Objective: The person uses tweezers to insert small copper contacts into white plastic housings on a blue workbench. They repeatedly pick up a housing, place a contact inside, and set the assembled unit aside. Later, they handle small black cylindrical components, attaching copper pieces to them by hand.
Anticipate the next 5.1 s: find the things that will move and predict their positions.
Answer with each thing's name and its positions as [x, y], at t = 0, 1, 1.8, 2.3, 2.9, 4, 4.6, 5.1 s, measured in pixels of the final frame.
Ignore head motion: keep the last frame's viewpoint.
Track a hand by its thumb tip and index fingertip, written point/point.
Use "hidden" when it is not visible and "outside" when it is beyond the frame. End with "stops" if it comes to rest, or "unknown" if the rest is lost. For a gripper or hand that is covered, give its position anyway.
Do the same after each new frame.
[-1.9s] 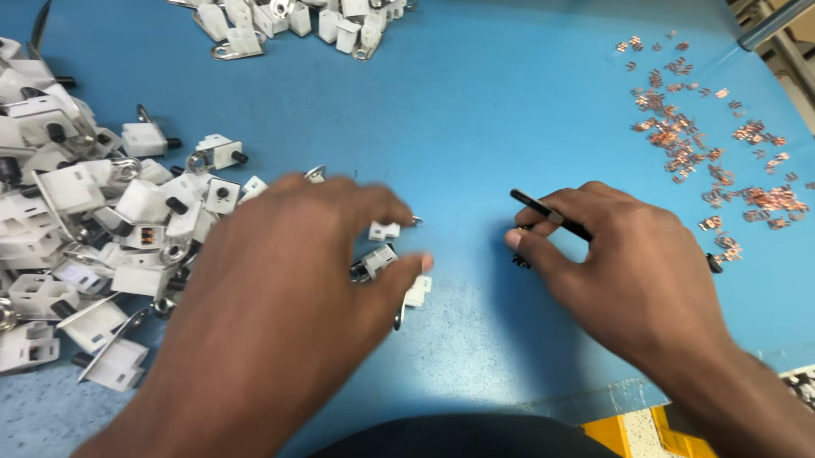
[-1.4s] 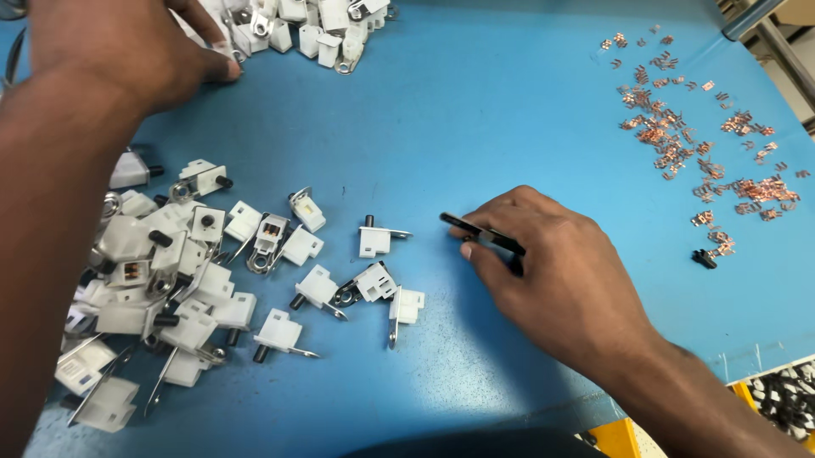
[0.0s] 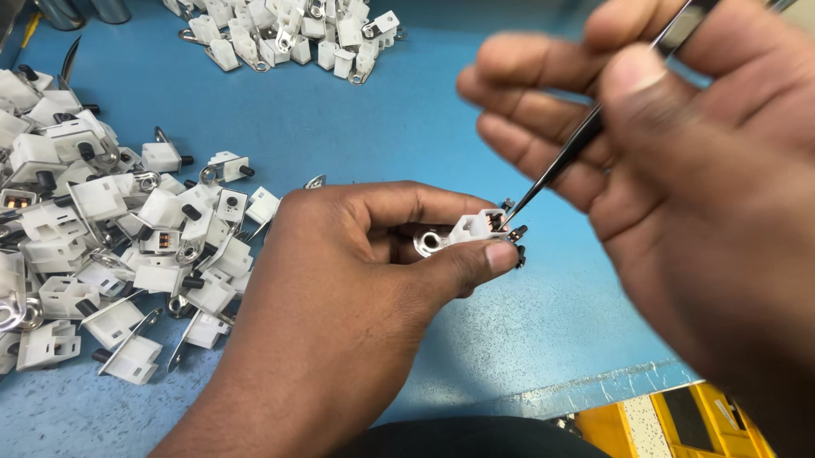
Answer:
black metal tweezers: [592, 127] [515, 186] [633, 86] [627, 159] [630, 126] [584, 222] [609, 188] [655, 196]
white plastic housing with metal tab: [471, 232] [344, 233] stops
white plastic housing with metal tab: hidden hidden [445, 177] [467, 210] [485, 242] [341, 256] stops
black plunger with copper contact: hidden hidden [470, 137] [489, 201] hidden hidden hidden hidden
black plunger with copper contact: hidden hidden hidden hidden hidden hidden [506, 182] [515, 203]
left hand: [499, 262]/[481, 246] [286, 103]/[256, 84] [467, 194]/[449, 186] [495, 235]/[482, 214] [532, 246]/[503, 237] [351, 78]/[333, 70] [524, 252]/[509, 190] [519, 244]/[502, 236]
right hand: [646, 72]/[607, 64] [487, 203]/[501, 200] [501, 130]/[505, 116] [638, 89]/[585, 90] outside/[526, 13] [538, 234]/[539, 225] [545, 178]/[515, 165] [548, 188]/[536, 165]

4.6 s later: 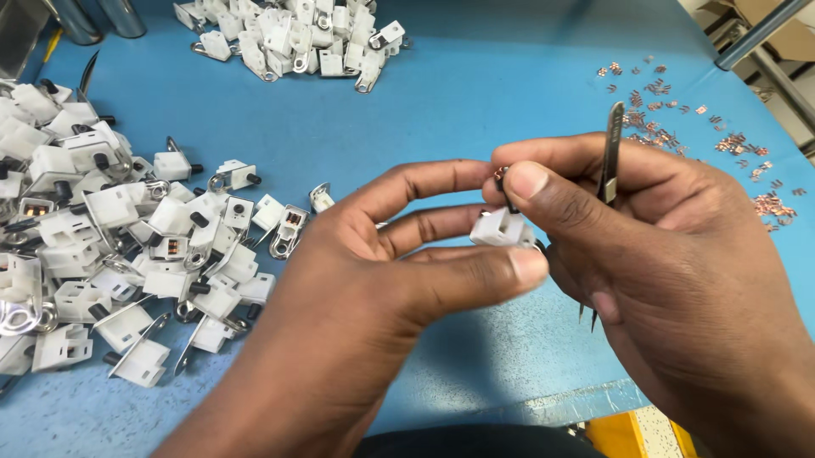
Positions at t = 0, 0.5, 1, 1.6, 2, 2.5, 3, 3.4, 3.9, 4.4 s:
black metal tweezers: [607, 191] [651, 198] [633, 210] [629, 150] [634, 181] [518, 213] [563, 162] [592, 121] [617, 190] [611, 128]
white plastic housing with metal tab: [500, 230] [504, 227] [493, 234] [516, 244] [453, 247] [376, 248] stops
white plastic housing with metal tab: hidden hidden hidden hidden hidden hidden [404, 65] [477, 163] [495, 205] [512, 211]
black plunger with copper contact: [504, 186] [512, 206] [493, 229] [523, 237] hidden hidden hidden hidden hidden hidden
black plunger with copper contact: hidden hidden hidden hidden hidden hidden [509, 187] [487, 132] [513, 194] hidden
left hand: [519, 254]/[507, 193] [516, 246]/[501, 239] [513, 267]/[489, 237] [539, 268]/[522, 247] [467, 264]/[451, 257] [378, 84]/[353, 74] [408, 92]/[381, 81] [503, 178]/[497, 178] [518, 231]/[504, 219] [532, 239]/[514, 238]
right hand: [543, 181]/[514, 169] [544, 190]/[533, 168] [640, 147]/[600, 144] [755, 69]/[603, 109] [612, 80]/[588, 64] [481, 248]/[485, 241] [510, 177]/[505, 184] [520, 117]/[506, 116] [615, 103]/[561, 107] outside/[573, 66]

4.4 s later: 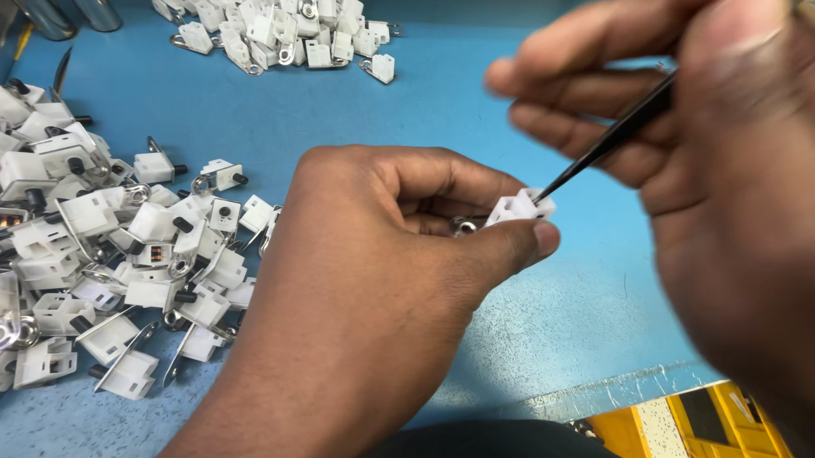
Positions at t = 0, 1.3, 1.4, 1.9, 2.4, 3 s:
black metal tweezers: [630, 125] [583, 175] [602, 135] [627, 163] [660, 135] [610, 173]
white plastic housing with metal tab: [516, 210] [340, 211] [340, 211] hidden hidden hidden
white plastic housing with metal tab: hidden [413, 51] [442, 60] [474, 192] [477, 217] [504, 254]
black plunger with copper contact: hidden [529, 197] [543, 155] [499, 170] [496, 207] hidden
left hand: [539, 243]/[519, 240] [423, 71]/[404, 54] [454, 77]/[433, 76] [516, 202]/[498, 202] [505, 245]/[486, 233] [511, 278]/[487, 259]
right hand: outside/[585, 54] [543, 209]/[538, 196] [553, 151]/[536, 142] [543, 167]/[535, 141] [725, 45]/[633, 42] [731, 35]/[653, 43]

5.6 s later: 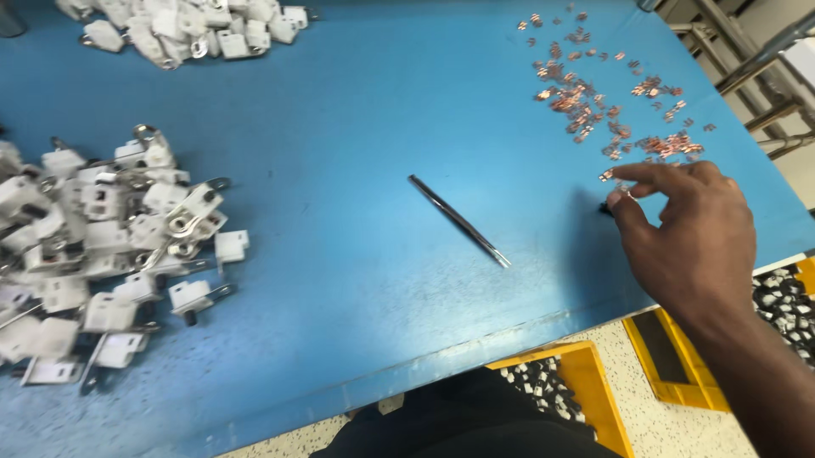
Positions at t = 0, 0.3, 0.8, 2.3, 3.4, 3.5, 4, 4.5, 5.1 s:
small black plastic pieces: [607, 209] [584, 208] [516, 196] hidden hidden hidden hidden hidden hidden
handful of black plungers: hidden hidden hidden hidden hidden hidden [429, 233] [452, 220] [440, 238]
left hand: [518, 29]/outside [513, 259]/[495, 238] [529, 200]/[520, 201] [384, 296]/[381, 292] [324, 214]/[349, 218] [345, 211]/[372, 217] [398, 178]/[435, 167] [445, 169]/[463, 181] [458, 184]/[477, 193]
right hand: [597, 197]/[605, 172] [588, 227]/[592, 220] [529, 199]/[513, 199] outside outside outside/[419, 3] [387, 163]/[404, 213] [549, 137]/[539, 150] [619, 220]/[619, 213]

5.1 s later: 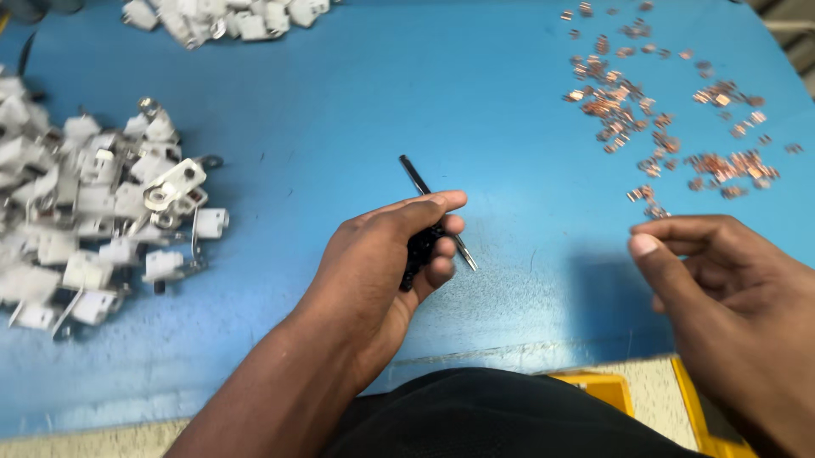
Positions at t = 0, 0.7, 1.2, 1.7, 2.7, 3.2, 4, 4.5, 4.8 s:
black metal tweezers: [424, 191] [424, 191] [424, 191] [424, 191] [424, 191] [424, 191] [421, 182] [472, 135] [472, 135]
handful of black plungers: [422, 251] [408, 264] [398, 274] [397, 279] [397, 277] [416, 266] [358, 308] [392, 303] [504, 320]
left hand: [445, 195]/[470, 207] [459, 249]/[459, 300] [452, 254]/[448, 298] [459, 248]/[451, 292] [449, 245]/[448, 283] [421, 212]/[439, 218] [345, 244]/[368, 237] [390, 206]/[424, 267] [527, 238]/[548, 277]
right hand: [648, 256]/[652, 247] outside outside outside outside outside [437, 207]/[444, 177] [420, 227]/[408, 204] [550, 259]/[537, 247]

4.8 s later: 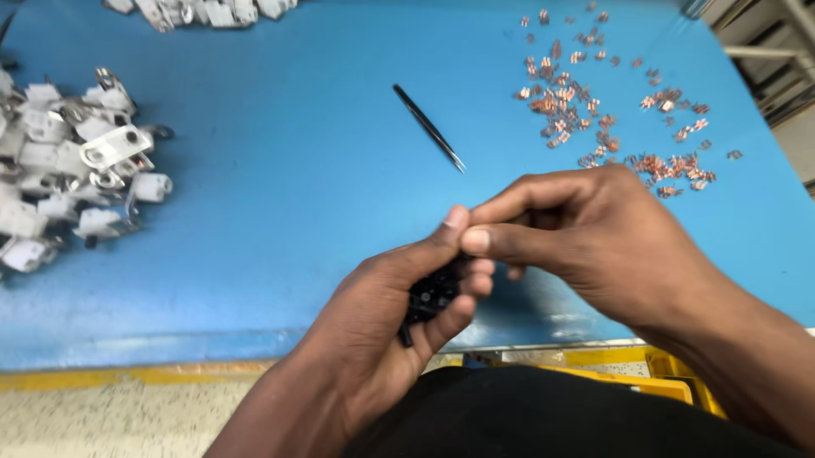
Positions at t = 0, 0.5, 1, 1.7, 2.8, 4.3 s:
handful of black plungers: [430, 295] [450, 276] [357, 265] [337, 246] [359, 256] [379, 260]
black plunger with copper contact: hidden [504, 208] [310, 181] [406, 197] [398, 194] [398, 194]
black plunger with copper contact: hidden hidden hidden hidden [385, 202] [441, 198]
left hand: [454, 213]/[479, 256] [484, 207]/[496, 225] [383, 178]/[429, 229] [302, 192]/[352, 210] [367, 174]/[392, 216] [408, 193]/[439, 212]
right hand: [477, 236]/[473, 228] [574, 220]/[584, 206] [461, 178]/[436, 193] [432, 196]/[433, 182] [607, 171]/[612, 151] [449, 178]/[433, 191]

